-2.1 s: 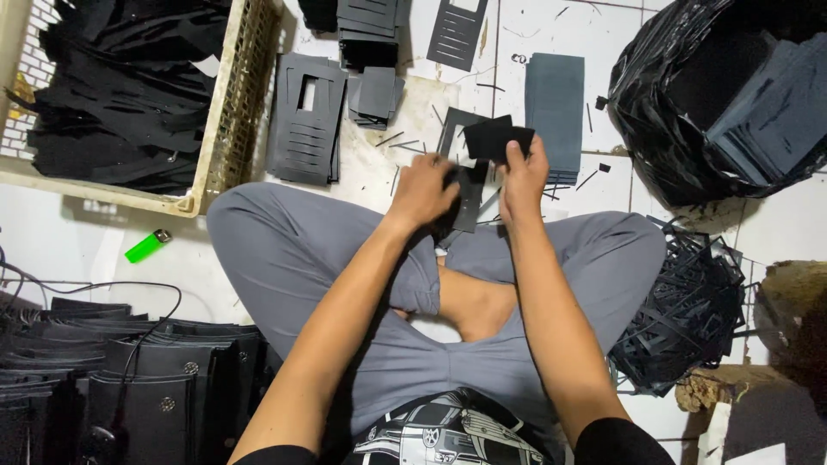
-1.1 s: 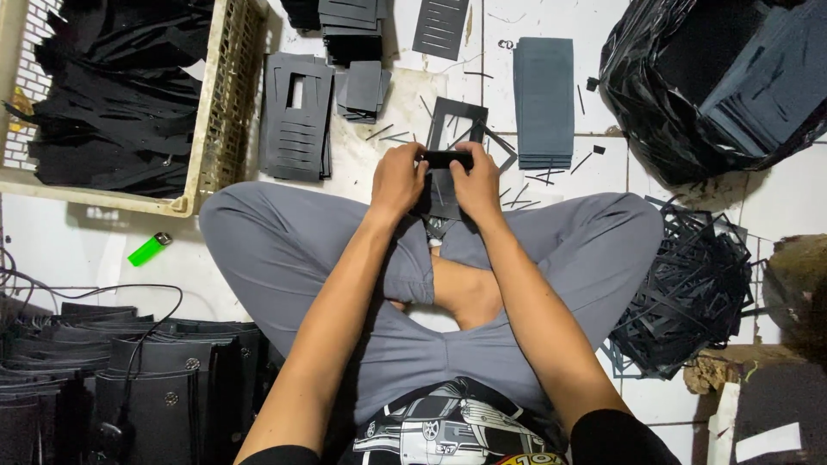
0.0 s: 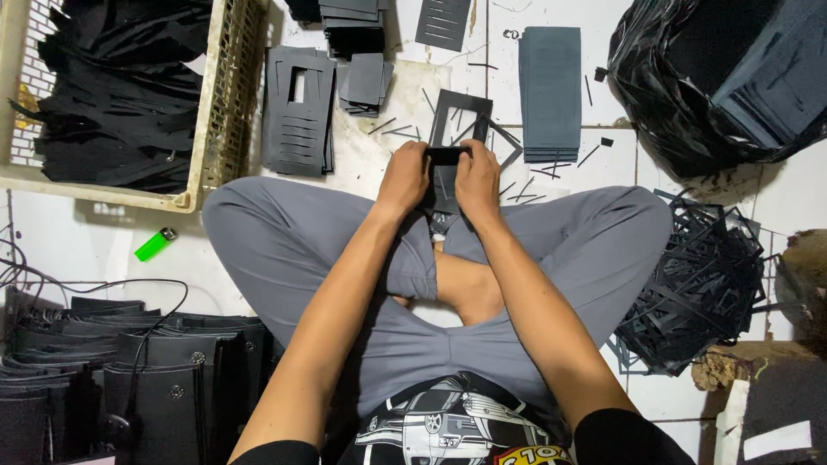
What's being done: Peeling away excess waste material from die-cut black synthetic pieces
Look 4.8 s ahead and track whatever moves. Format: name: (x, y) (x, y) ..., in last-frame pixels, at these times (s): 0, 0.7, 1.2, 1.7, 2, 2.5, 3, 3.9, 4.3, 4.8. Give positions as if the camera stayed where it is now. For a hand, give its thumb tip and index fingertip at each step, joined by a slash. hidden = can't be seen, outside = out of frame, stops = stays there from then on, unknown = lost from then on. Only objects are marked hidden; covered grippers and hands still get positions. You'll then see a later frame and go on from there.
small black rectangular cutouts: (445, 155) (430, 140) (356, 76) stops
left hand: (428, 156)/(428, 153) (409, 145)/(412, 144) (359, 124)/(359, 120) (377, 180)/(390, 158) (394, 178)/(402, 170) (398, 171)/(412, 158) (387, 164)/(400, 149) (390, 160)/(401, 147) (413, 151)/(418, 135) (439, 157)/(432, 129)
right hand: (465, 152)/(461, 143) (454, 150)/(452, 142) (455, 158)/(450, 146) (318, 205)/(307, 196) (145, 464)/outside outside (151, 460)/outside (142, 449)/outside (124, 461)/outside (116, 451)/outside

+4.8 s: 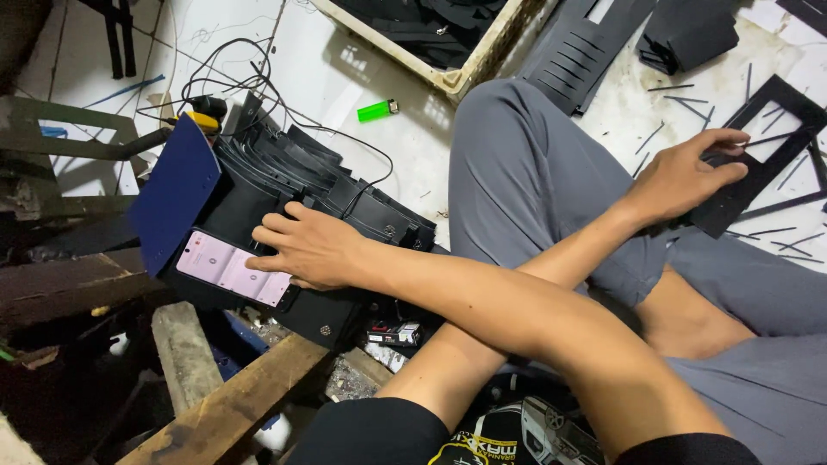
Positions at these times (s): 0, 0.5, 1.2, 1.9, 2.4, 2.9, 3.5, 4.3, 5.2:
black slotted panel with window: (752, 161) (752, 161) (752, 161) (752, 161) (752, 161) (752, 161) (759, 167) (719, 183) (769, 223)
left hand: (740, 175)/(744, 138) (726, 177)/(735, 139) (731, 176)/(739, 139) (730, 175)/(739, 143) (729, 175)/(738, 143) (724, 173)/(736, 144) (701, 181)/(711, 154) (682, 179)/(687, 166) (737, 127)/(736, 158)
right hand: (291, 277)/(249, 256) (292, 296)/(259, 279) (290, 276)/(263, 271) (295, 278)/(251, 265) (290, 287)/(247, 266) (299, 273)/(258, 228) (698, 203)/(721, 170) (754, 206)/(765, 200) (815, 222)/(809, 201)

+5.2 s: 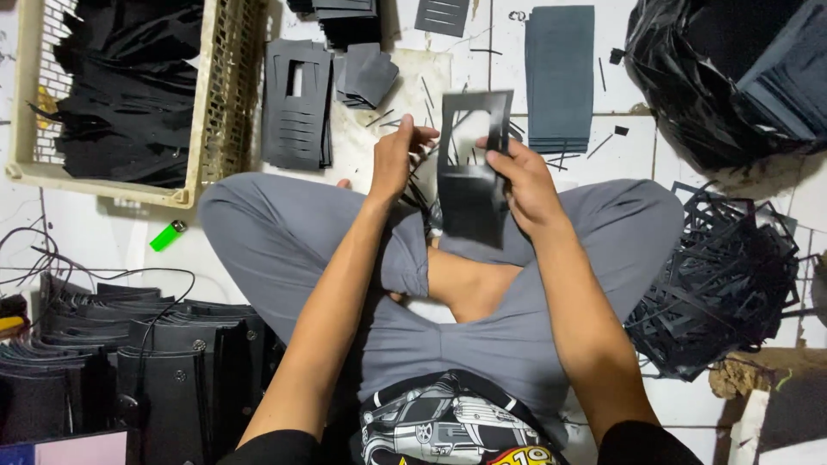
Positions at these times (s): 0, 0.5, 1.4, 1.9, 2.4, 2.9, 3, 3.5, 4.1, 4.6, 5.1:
black slotted panel with window: (473, 171) (448, 179) (448, 200) (452, 207) (447, 206) (443, 182) (443, 184) (403, 146) (426, 140) (413, 120) (382, 121)
thin black waste border strip: hidden hidden hidden hidden hidden hidden hidden (479, 157) (453, 115) (438, 199) (418, 204)
left hand: (406, 118)/(435, 133) (448, 151)/(442, 161) (453, 166)/(440, 181) (460, 178)/(453, 190) (459, 179)/(452, 190) (445, 150)/(437, 158) (457, 164)/(443, 166) (404, 124)/(408, 140) (421, 120)/(426, 110) (421, 137)/(417, 145) (386, 124)/(389, 126)
right hand: (491, 157)/(483, 143) (478, 136)/(467, 133) (470, 140)/(464, 151) (455, 151)/(456, 144) (483, 137)/(482, 127) (463, 145)/(459, 162) (456, 151)/(453, 167) (521, 123)/(508, 141) (464, 158)/(467, 154) (447, 165)/(456, 186) (434, 208)/(444, 219)

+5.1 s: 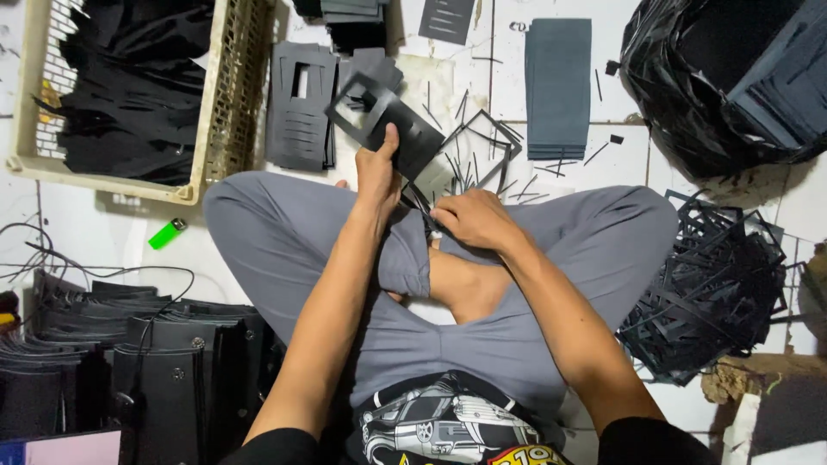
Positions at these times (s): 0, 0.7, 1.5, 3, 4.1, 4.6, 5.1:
black slotted panel with window: (386, 125) (450, 163) (434, 154) (426, 151) (436, 159) (440, 164) (434, 158)
left hand: (390, 128)/(392, 130) (437, 145)/(444, 163) (422, 136)/(440, 146) (420, 136)/(426, 131) (445, 161)/(442, 164) stops
right hand: (437, 211)/(446, 221) (470, 162)/(467, 153) (457, 163)/(457, 167) (497, 148)/(483, 164) (455, 168)/(452, 174) (445, 177)/(446, 176) (451, 172)/(450, 174)

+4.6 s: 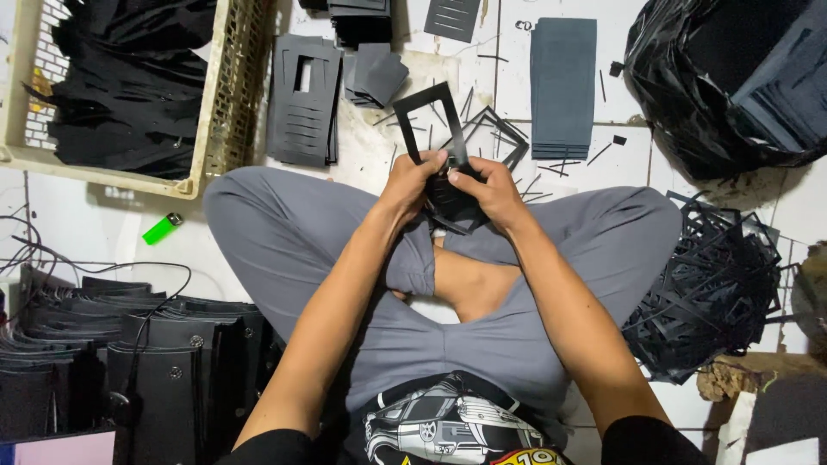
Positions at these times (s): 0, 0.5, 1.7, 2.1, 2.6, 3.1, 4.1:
left hand: (448, 156)/(448, 164) (449, 157)/(446, 162) (441, 146)/(441, 155) (439, 142)/(442, 154) (445, 145)/(437, 148) (449, 158)/(444, 167) (444, 149)/(442, 161)
right hand: (446, 175)/(447, 173) (452, 170)/(451, 172) (455, 165)/(453, 165) (443, 165)/(447, 150) (455, 165)/(458, 162) (449, 166)/(452, 175) (450, 168)/(450, 172)

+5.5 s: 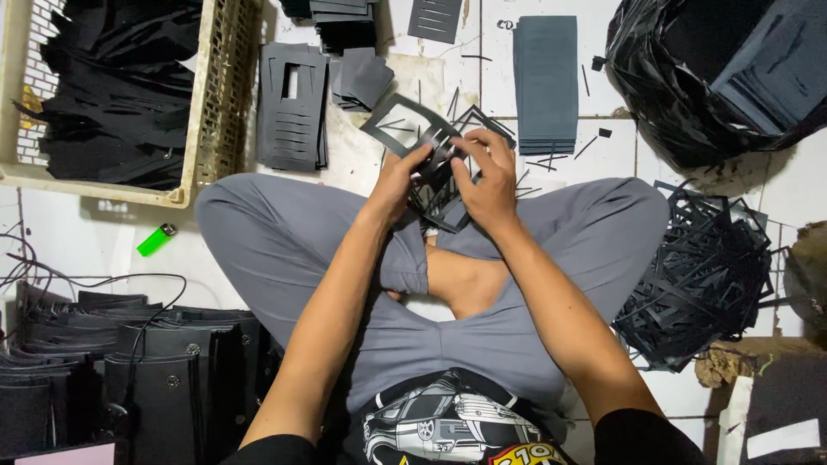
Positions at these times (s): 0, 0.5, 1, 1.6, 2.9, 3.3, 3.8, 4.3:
left hand: (433, 147)/(432, 146) (441, 151)/(436, 155) (429, 147)/(429, 157) (421, 142)/(424, 152) (431, 152)/(432, 161) (435, 152)/(433, 161) (423, 143)/(429, 152) (416, 136)/(418, 148)
right hand: (451, 159)/(448, 141) (451, 161)/(455, 160) (433, 169)/(436, 170) (436, 167)/(454, 126) (431, 167)/(437, 174) (432, 165)/(438, 172) (440, 163)/(448, 146) (458, 156)/(462, 155)

